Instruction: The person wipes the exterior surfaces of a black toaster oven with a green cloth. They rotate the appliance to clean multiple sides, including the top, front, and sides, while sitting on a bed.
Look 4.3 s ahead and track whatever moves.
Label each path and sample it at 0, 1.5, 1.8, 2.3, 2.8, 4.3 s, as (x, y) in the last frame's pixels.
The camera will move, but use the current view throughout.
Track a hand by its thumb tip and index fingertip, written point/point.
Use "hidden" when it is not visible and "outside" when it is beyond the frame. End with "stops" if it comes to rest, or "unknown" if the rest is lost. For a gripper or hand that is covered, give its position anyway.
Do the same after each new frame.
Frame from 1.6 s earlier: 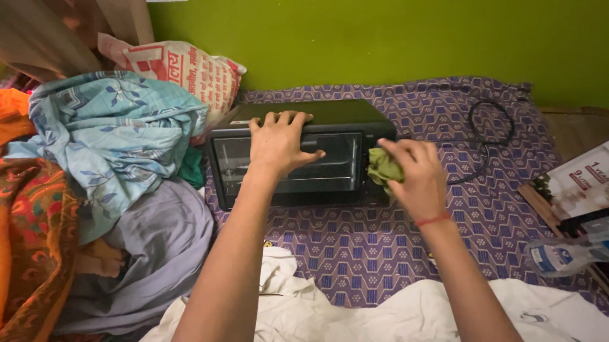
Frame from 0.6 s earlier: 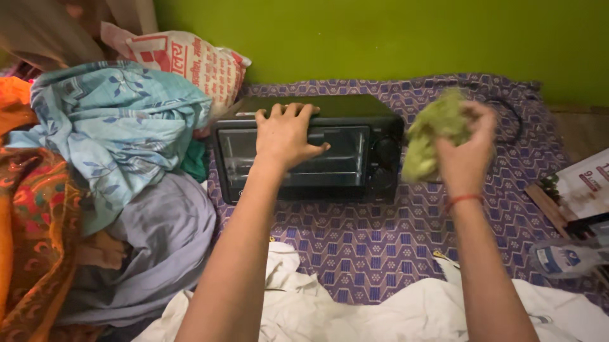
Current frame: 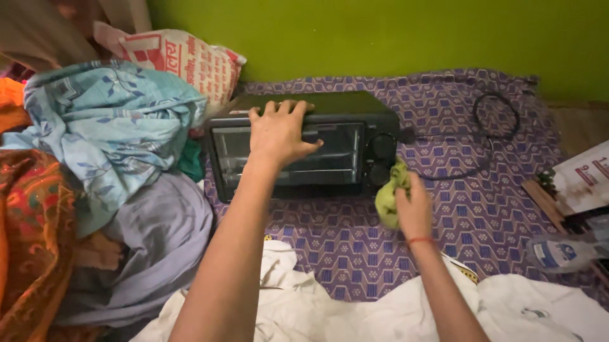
black toaster oven: (303, 148) (304, 150) (303, 149) (307, 151) (309, 145) (308, 128)
green cloth: (391, 196) (370, 210) (342, 217) (333, 187) (384, 232) (312, 180)
left hand: (319, 148)/(307, 108) (320, 144)/(308, 106) (323, 144)/(311, 106) (322, 147)/(312, 108) (323, 143)/(310, 104) (321, 113)/(311, 82)
right hand: (400, 188)/(403, 175) (377, 210)/(392, 199) (350, 232)/(354, 203) (322, 206)/(331, 190) (393, 241)/(392, 227) (300, 193)/(315, 168)

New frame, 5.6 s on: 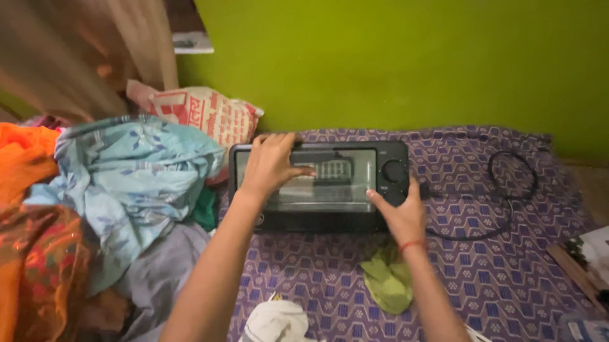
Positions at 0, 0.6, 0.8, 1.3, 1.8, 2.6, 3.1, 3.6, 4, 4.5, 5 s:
black toaster oven: (320, 187) (319, 189) (322, 199) (328, 235) (319, 226) (317, 229) (331, 236) (309, 238) (331, 243) (331, 235) (318, 238)
clear spray bottle with blue nozzle: (588, 329) (588, 329) (588, 329) (588, 329) (588, 329) (588, 329) (588, 329) outside outside (424, 321) (432, 333)
left hand: (315, 171)/(301, 138) (258, 179)/(232, 178) (260, 194)/(228, 190) (262, 246)/(227, 240) (241, 232)/(213, 233) (271, 221)/(244, 201) (300, 229)/(267, 199) (308, 257)/(295, 212) (301, 274)/(316, 221) (298, 275)/(311, 213) (294, 287)/(297, 218)
right hand: (373, 192)/(411, 170) (369, 204)/(396, 177) (373, 220)/(401, 193) (395, 233)/(405, 204) (375, 207)/(382, 189) (493, 261)/(490, 253) (592, 315)/(599, 303) outside outside/(539, 315) (415, 335)/(406, 310) (421, 339)/(429, 329)

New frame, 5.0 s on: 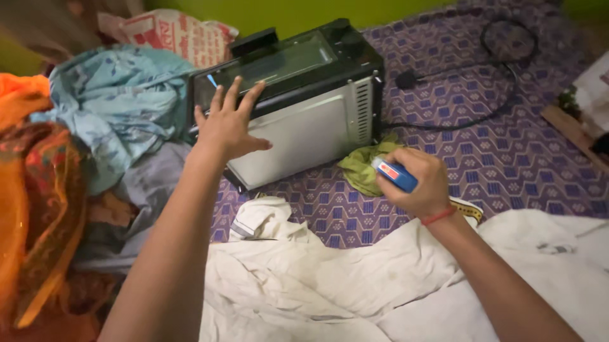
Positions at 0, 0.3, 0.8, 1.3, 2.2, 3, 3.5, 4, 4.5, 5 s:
black toaster oven: (287, 103) (297, 102) stops
clear spray bottle with blue nozzle: (400, 179) (398, 182) (397, 185) (411, 177) (412, 183) (374, 223) (428, 187) (366, 225) (421, 194) (476, 174)
left hand: (269, 151)/(263, 83) (277, 145)/(274, 77) (282, 147)/(273, 76) (279, 149)/(273, 79) (273, 152)/(272, 78) (268, 78)/(273, 76) (277, 91)/(270, 80) (272, 84)/(256, 71) (275, 87)/(258, 75) (277, 89)/(258, 76)
right hand: (381, 173)/(389, 164) (372, 176)/(380, 170) (370, 180)/(380, 173) (374, 168)/(384, 166) (382, 171)/(388, 173) (350, 225)/(353, 215) (399, 170)/(408, 170) (338, 222)/(342, 214) (391, 185)/(396, 182) (471, 147)/(485, 132)

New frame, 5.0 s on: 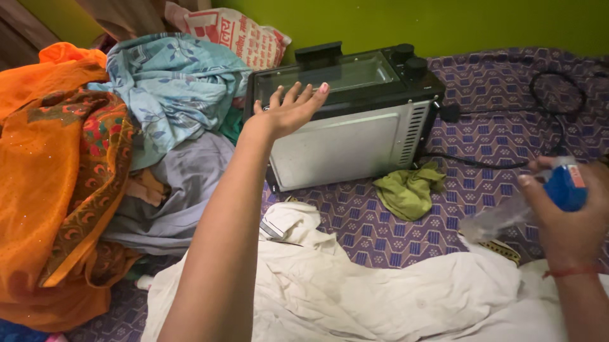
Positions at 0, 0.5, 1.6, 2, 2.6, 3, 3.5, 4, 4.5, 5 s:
black toaster oven: (344, 116) (346, 118) (337, 111) (339, 112) (340, 114) (336, 108) (338, 108) (336, 115) (335, 108) (335, 108)
green cloth: (407, 191) (407, 191) (398, 100) (392, 147) (344, 110) (341, 138) (321, 188) (295, 156) (305, 189) (322, 116)
clear spray bottle with blue nozzle: (523, 207) (553, 205) (491, 208) stops
left hand: (330, 100)/(307, 85) (332, 101)/(311, 87) (321, 104)/(313, 86) (324, 101)/(311, 86) (318, 88)/(315, 76) (316, 87)/(316, 75) (317, 82)/(314, 77) (305, 73)/(307, 74) (315, 80)/(312, 75) (330, 116)/(323, 97)
right hand: (525, 179)/(542, 166) (556, 186)/(596, 177) (385, 130)/(378, 116) (380, 175)/(374, 151) (375, 131)/(369, 110) (336, 174)/(326, 160) (337, 186)/(330, 177) (287, 181)/(279, 169) (311, 196)/(311, 184) (340, 104)/(339, 92)

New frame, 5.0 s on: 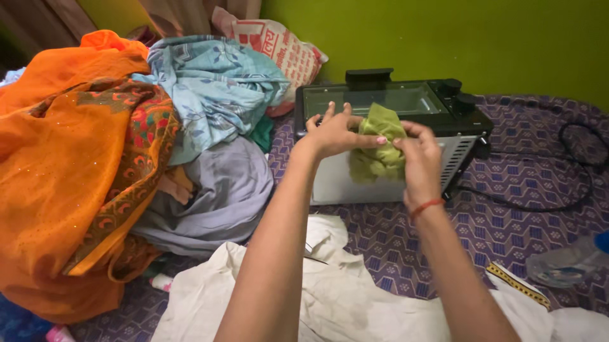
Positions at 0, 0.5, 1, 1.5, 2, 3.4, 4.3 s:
black toaster oven: (390, 139) (394, 135) (389, 136) (375, 132) (378, 134) (376, 130) (371, 129)
green cloth: (378, 144) (346, 127) (338, 141) (322, 157) (293, 151) (299, 149) (320, 174)
left hand: (383, 145)/(371, 125) (342, 109)/(344, 109) (334, 155)/(342, 129) (347, 180)/(357, 166) (316, 179)/(314, 164) (309, 159)/(299, 143) (331, 189)/(355, 172)
right hand: (397, 136)/(396, 125) (398, 108)/(399, 93) (387, 102)/(399, 88) (386, 98)/(396, 84) (384, 102)/(394, 89) (385, 98)/(393, 90) (386, 96)/(393, 89)

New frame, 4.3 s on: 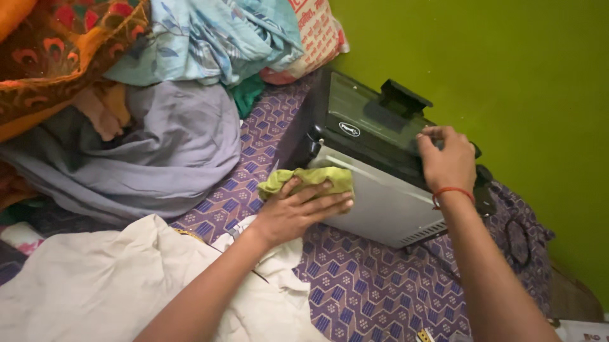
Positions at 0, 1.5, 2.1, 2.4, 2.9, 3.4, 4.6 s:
green cloth: (306, 183) (334, 161) (350, 171) (350, 173) (350, 175) (348, 176) (326, 213)
left hand: (310, 206)/(348, 202) (352, 189)/(383, 151) (360, 202)/(399, 182) (358, 202)/(398, 184) (359, 205)/(396, 186) (360, 207)/(394, 188) (328, 243)/(334, 245)

